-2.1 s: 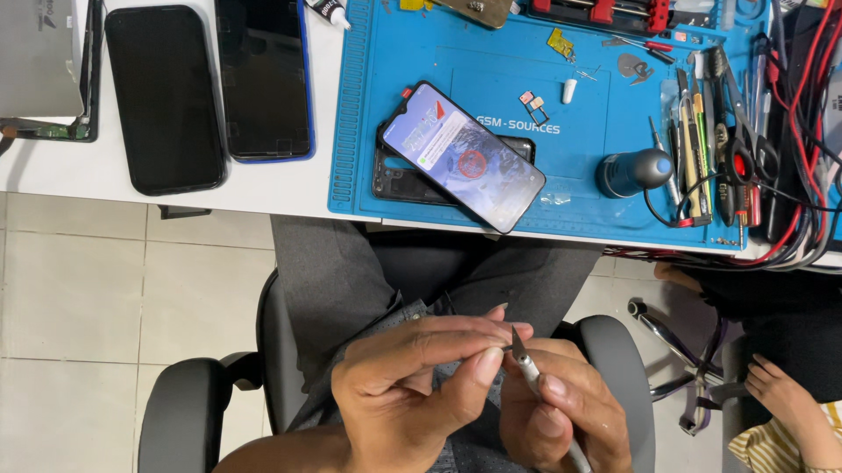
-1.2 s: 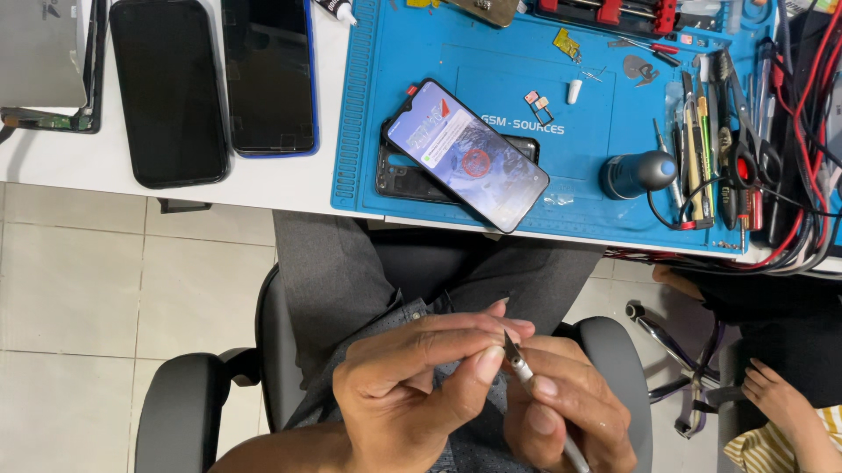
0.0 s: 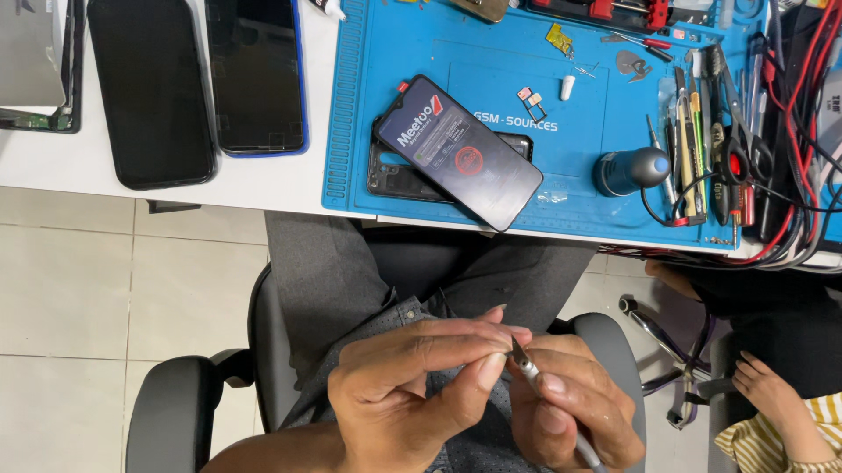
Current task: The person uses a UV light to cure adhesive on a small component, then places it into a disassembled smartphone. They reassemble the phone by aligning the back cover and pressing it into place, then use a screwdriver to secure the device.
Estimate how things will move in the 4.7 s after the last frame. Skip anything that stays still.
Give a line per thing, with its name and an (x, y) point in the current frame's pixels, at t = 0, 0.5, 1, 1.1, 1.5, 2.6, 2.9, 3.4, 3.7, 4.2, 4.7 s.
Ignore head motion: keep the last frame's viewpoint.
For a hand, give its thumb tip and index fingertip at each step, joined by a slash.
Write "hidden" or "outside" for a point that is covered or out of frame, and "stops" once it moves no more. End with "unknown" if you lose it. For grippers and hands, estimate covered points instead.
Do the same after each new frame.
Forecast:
right hand: (562, 414)/(548, 382) (562, 410)/(546, 380) (558, 417)/(543, 387) (562, 419)/(544, 388) (564, 429)/(543, 398) (549, 426)/(538, 395) (561, 422)/(550, 391) (554, 423)/(546, 391) (551, 421)/(536, 391) (553, 424)/(539, 391) (548, 420)/(536, 389)

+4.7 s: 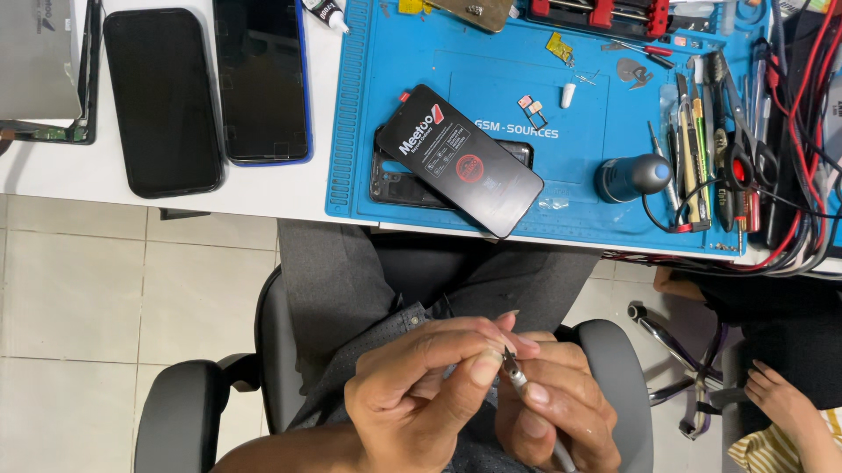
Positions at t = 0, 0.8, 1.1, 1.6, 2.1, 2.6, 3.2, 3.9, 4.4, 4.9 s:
tiny phone component: (503, 353) (508, 354) (508, 355) (511, 355) (512, 356) (514, 359) (510, 360) (515, 361) stops
left hand: (488, 359)/(499, 353) (494, 361)/(498, 354) (496, 362)/(503, 357) (500, 364)/(504, 357) (499, 364)/(509, 356) (501, 367)/(503, 360) (498, 366)/(501, 361) (499, 368)/(504, 360) stops
right hand: (546, 426)/(534, 395) (552, 426)/(543, 392) (552, 424)/(541, 393) (555, 428)/(544, 393) (557, 422)/(547, 394) (558, 428)/(550, 394) (556, 430)/(548, 395) (559, 433)/(553, 400) (555, 427)/(542, 397) (558, 436)/(548, 400)

